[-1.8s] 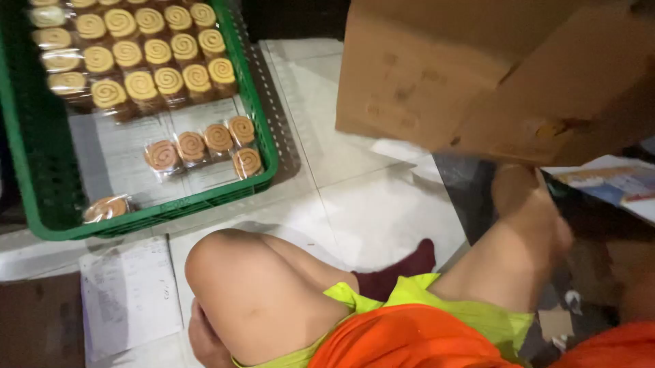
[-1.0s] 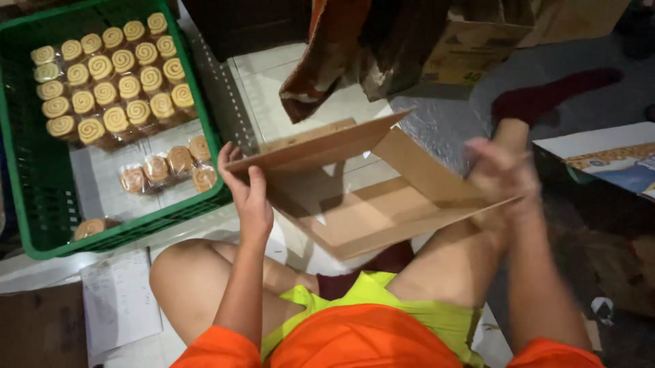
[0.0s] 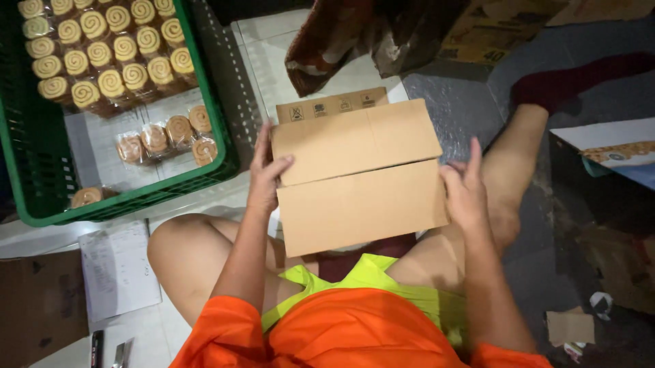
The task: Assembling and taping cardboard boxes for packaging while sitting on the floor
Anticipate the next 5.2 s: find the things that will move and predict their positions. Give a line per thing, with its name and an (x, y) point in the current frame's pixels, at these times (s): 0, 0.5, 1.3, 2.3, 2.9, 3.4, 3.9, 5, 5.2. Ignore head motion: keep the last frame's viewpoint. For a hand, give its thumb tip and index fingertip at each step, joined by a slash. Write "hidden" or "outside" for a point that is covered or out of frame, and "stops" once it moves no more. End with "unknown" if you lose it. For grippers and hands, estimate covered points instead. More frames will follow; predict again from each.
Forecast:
brown cardboard box: (358, 176) (386, 174) (344, 190) (344, 171) (344, 155) (314, 180) hidden (344, 158) (344, 158)
roll of clear packing tape: hidden hidden hidden hidden outside outside outside (355, 146) (351, 146)
left hand: (292, 158)/(266, 120) (191, 169)/(246, 127) (297, 188)/(257, 119) (262, 134)/(262, 129) (290, 159)/(262, 139) (279, 162)/(259, 138) outside (370, 171)/(337, 135) (368, 162)/(339, 147)
right hand: (444, 167)/(479, 138) (496, 171)/(506, 144) (431, 181)/(441, 142) (426, 190)/(419, 199) (384, 162)/(384, 133) unknown

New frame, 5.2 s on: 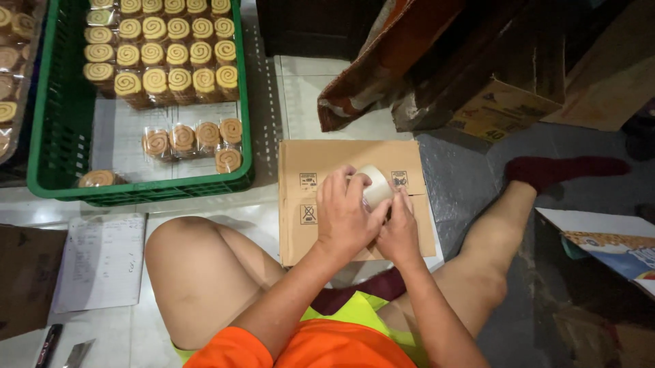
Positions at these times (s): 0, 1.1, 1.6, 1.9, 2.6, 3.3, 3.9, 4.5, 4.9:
roll of clear packing tape: (372, 187) (386, 193) (389, 188) (379, 187) (378, 184) (374, 188) (375, 188) (377, 192) (377, 197)
left hand: (387, 204)/(366, 185) (243, 200)/(241, 200) (250, 201)/(248, 204) (240, 201)/(239, 205) (239, 198)/(237, 203) (251, 203)/(251, 207) (278, 206)/(272, 210) (297, 204)/(271, 169) (335, 236)/(350, 161)
right hand: (371, 215)/(386, 194) (405, 182)/(405, 169) (404, 176)/(405, 165) (386, 183)/(403, 167) (389, 180)/(392, 168) (383, 186)/(387, 169) (390, 188)/(398, 164) (391, 197)/(401, 168) (385, 206)/(389, 175)

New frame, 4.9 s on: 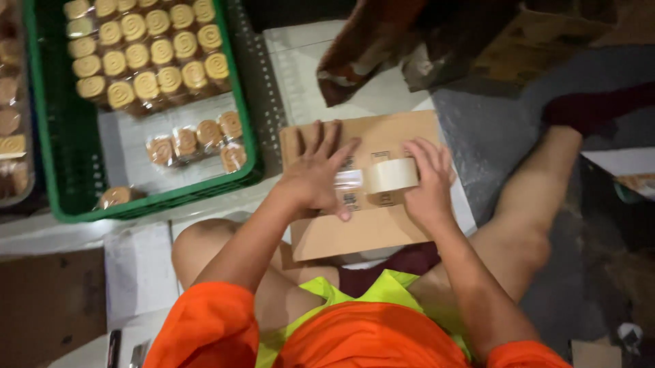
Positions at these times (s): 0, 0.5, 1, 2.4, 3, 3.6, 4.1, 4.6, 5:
brown cardboard box: (366, 186) (364, 186) (365, 187) (367, 186) (385, 161) (337, 144) (356, 128) stops
roll of clear packing tape: (392, 176) (483, 158) (475, 165) (358, 256) (358, 256) (358, 256) (358, 256) (358, 256) (372, 223)
red utility knife: (138, 358) (138, 358) (138, 358) (138, 358) (138, 358) (138, 358) outside (370, 235) (389, 175)
left hand: (351, 224)/(357, 139) (349, 222)/(355, 146) (351, 222)/(355, 147) (371, 150)/(346, 112) (275, 150)/(256, 141) (297, 224)/(273, 197) outside (360, 253)/(354, 246) (376, 229)/(357, 215)
right hand: (403, 182)/(403, 148) (468, 154)/(481, 151) (458, 164)/(472, 162) (391, 208)/(409, 168) (389, 259)/(424, 215) (385, 209)/(385, 172) (447, 188)/(449, 169) (372, 253)/(373, 224) (368, 196)/(394, 175)

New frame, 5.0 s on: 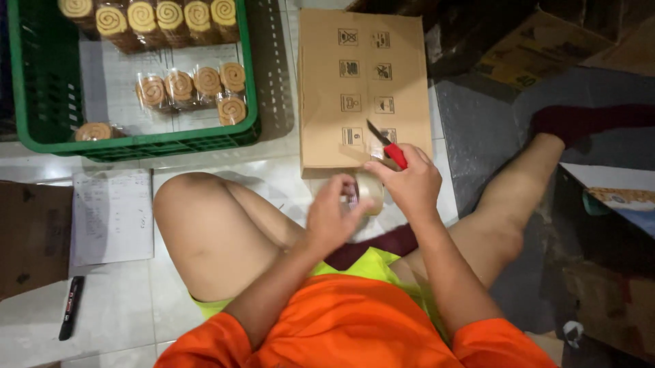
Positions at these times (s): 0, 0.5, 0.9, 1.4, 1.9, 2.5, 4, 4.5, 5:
brown cardboard box: (364, 92) (364, 92) (364, 92) (364, 92) (364, 92) (362, 88) (358, 118) stops
roll of clear packing tape: (364, 194) (361, 210) (358, 211) (354, 212) (351, 211) (278, 128) (327, 207) stops
red utility knife: (389, 147) (382, 165) (375, 172) (387, 196) (388, 190) (426, 190) stops
left hand: (367, 200)/(350, 184) (374, 196)/(366, 187) (379, 197)/(365, 190) (363, 192)/(366, 190) (360, 191)/(359, 193) (317, 136)/(275, 106) (355, 203)/(348, 189) (357, 192)/(351, 189) (355, 192)/(348, 201)
right hand: (364, 167)/(393, 149) (361, 168)/(388, 158) (361, 176)/(388, 161) (385, 198)/(396, 191) (391, 193)/(404, 193) (360, 191)/(353, 172) (409, 142)/(419, 139) (422, 141)/(430, 139) (420, 141)/(428, 140)

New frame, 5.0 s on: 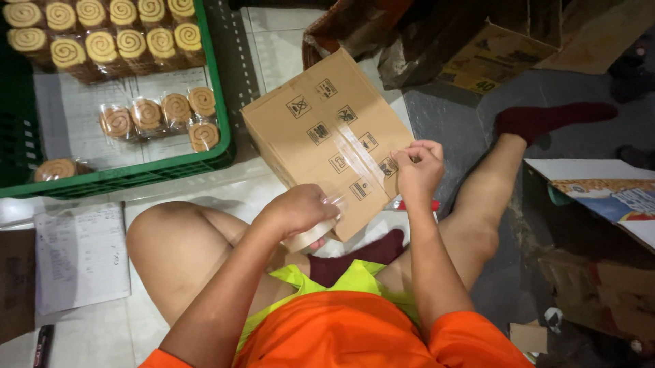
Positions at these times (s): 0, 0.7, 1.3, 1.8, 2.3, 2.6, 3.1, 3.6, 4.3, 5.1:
roll of clear packing tape: (311, 227) (308, 221) (306, 221) (308, 222) (307, 223) (304, 223) (288, 215) (317, 183) (256, 141) (256, 143)
red utility knife: (414, 205) (414, 205) (402, 209) (378, 219) (368, 230) (389, 192) (369, 219) (358, 155) (368, 62) (365, 59)
left hand: (337, 213)/(331, 221) (335, 209)/(324, 212) (331, 200)/(327, 213) (327, 196)/(325, 207) (331, 204)/(327, 216) (329, 203)/(327, 212) (303, 192)/(304, 188) (331, 200)/(323, 161) (285, 122)/(276, 133) (284, 118)/(275, 134)
right hand: (396, 154)/(403, 153) (389, 145)/(438, 120) (408, 213)/(402, 201) (390, 232)/(382, 223) (378, 240)/(376, 232) (379, 176)/(373, 161) (356, 221)/(338, 191) (334, 166)/(340, 162) (345, 81)/(357, 84) (332, 76)/(385, 43)

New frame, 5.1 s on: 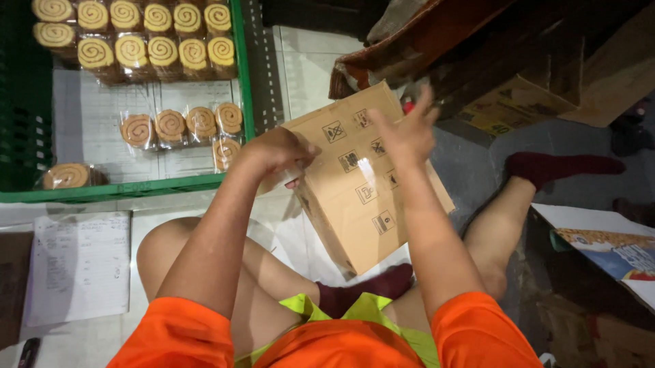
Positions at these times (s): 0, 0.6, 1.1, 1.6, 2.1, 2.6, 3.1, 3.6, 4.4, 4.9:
brown cardboard box: (365, 177) (365, 177) (365, 177) (365, 177) (367, 183) (441, 154) (376, 174) (381, 185) (379, 189) (382, 191)
roll of clear packing tape: (283, 172) (282, 173) (283, 172) (260, 130) (260, 118) (291, 191) (280, 155) (270, 182) (404, 160) (431, 199)
red utility knife: (408, 105) (364, 177) (345, 188) (396, 154) (467, 166) (569, 272) (446, 238) (431, 243) hidden hidden
left hand: (315, 150)/(303, 164) (318, 160)/(304, 164) (313, 162)/(306, 165) (286, 130)/(257, 99) (294, 132)/(281, 112) (303, 179)/(283, 169) (298, 145)/(262, 135) (315, 199)/(256, 169) (416, 182)/(413, 173) (305, 157)/(301, 153)
right hand: (367, 114)/(423, 89) (355, 181)/(351, 181) (342, 193)/(341, 201) (380, 135)/(378, 117) (458, 148)/(465, 139) (557, 255)/(568, 259) (432, 236)/(435, 224) (479, 179)/(483, 174) (394, 221)/(441, 179) (443, 206)/(456, 195)

